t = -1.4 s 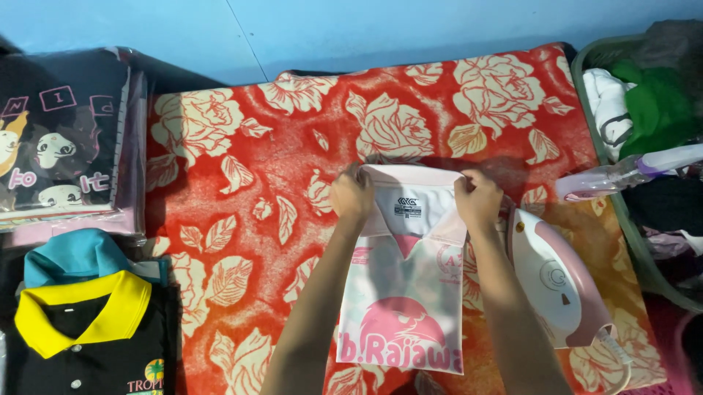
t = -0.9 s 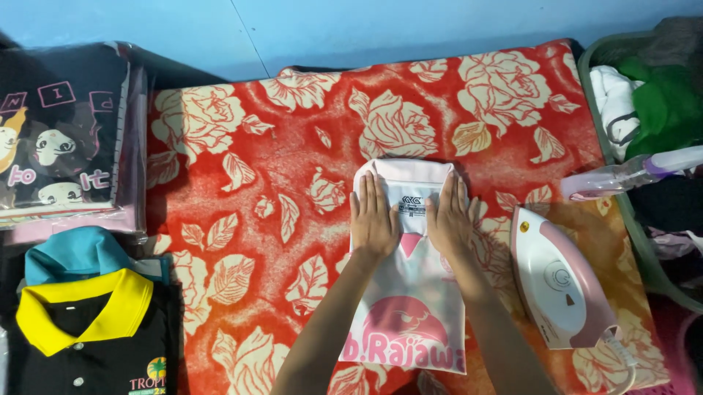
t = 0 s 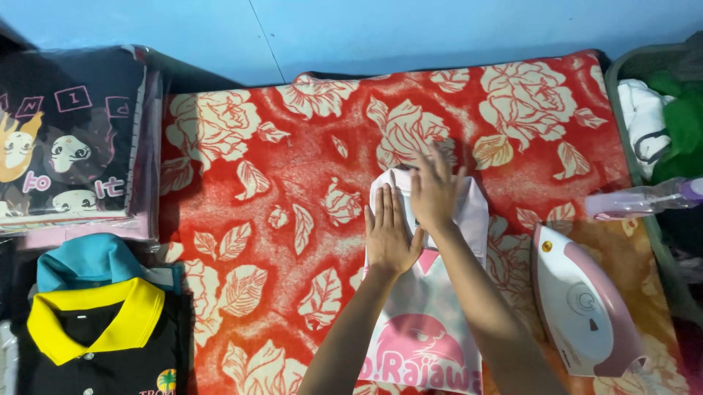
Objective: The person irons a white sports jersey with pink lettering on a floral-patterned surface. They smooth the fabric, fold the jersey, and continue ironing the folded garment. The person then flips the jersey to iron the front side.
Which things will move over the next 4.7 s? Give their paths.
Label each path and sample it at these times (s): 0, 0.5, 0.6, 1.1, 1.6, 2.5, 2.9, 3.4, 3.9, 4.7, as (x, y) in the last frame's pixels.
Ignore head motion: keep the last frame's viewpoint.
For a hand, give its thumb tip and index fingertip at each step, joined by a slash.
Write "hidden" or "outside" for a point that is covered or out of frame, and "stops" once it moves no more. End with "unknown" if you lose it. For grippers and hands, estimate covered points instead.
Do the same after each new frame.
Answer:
white and pink iron: (584, 304) (584, 304) (584, 304) (584, 304) (522, 272) (474, 214) (449, 235) (448, 232) (416, 245) (542, 294)
left hand: (426, 228)/(395, 189) (417, 234)/(392, 198) (408, 260)/(391, 226) (405, 367)/(378, 318) (418, 363)/(384, 309) (414, 369)/(378, 309) (413, 364)/(379, 308) (414, 365)/(378, 306) (414, 361)/(377, 306) (393, 272)/(370, 241)
right hand: (416, 173)/(417, 155) (463, 224)/(485, 198) (456, 268)/(475, 240) (515, 337)/(551, 313) (525, 267)/(539, 228) (481, 205)/(467, 171) (454, 208)/(427, 187) (453, 208)/(427, 180) (419, 223)/(386, 203) (550, 278)/(536, 236)

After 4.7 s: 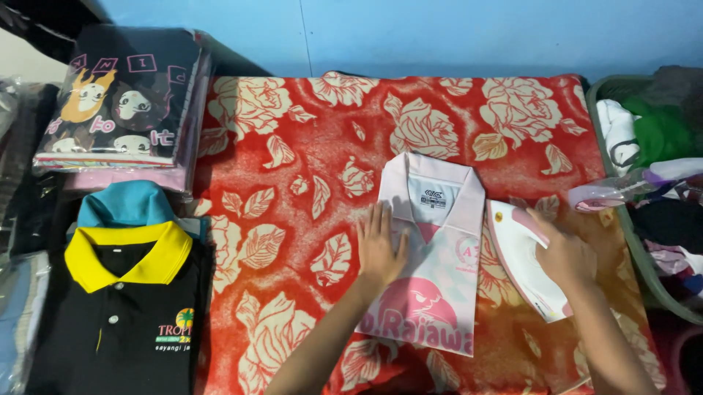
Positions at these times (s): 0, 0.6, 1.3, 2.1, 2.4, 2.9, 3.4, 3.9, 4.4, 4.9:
white and pink folded jersey: (424, 253) (424, 267) (423, 269) (426, 261) stops
white and pink iron: (535, 261) (552, 264) (552, 264) (552, 264) (552, 264) (480, 201) (457, 192) (472, 200) (523, 238) (570, 281)
left hand: (407, 232)/(388, 206) (413, 168)/(416, 159) (413, 168)/(418, 163) (440, 198)/(429, 161) (416, 213)/(397, 182) (412, 222)/(393, 191) (413, 222)/(393, 191) (412, 223)/(393, 192) (406, 224)/(386, 195) (374, 321)/(344, 297)
right hand: (542, 247)/(529, 211) (530, 231)/(551, 204) (462, 179)/(464, 176) (437, 190)/(445, 164) (541, 205)/(554, 189) (466, 192)/(466, 172) (440, 176)/(438, 159) (452, 176)/(455, 158) (505, 203)/(514, 187) (494, 301)/(497, 299)

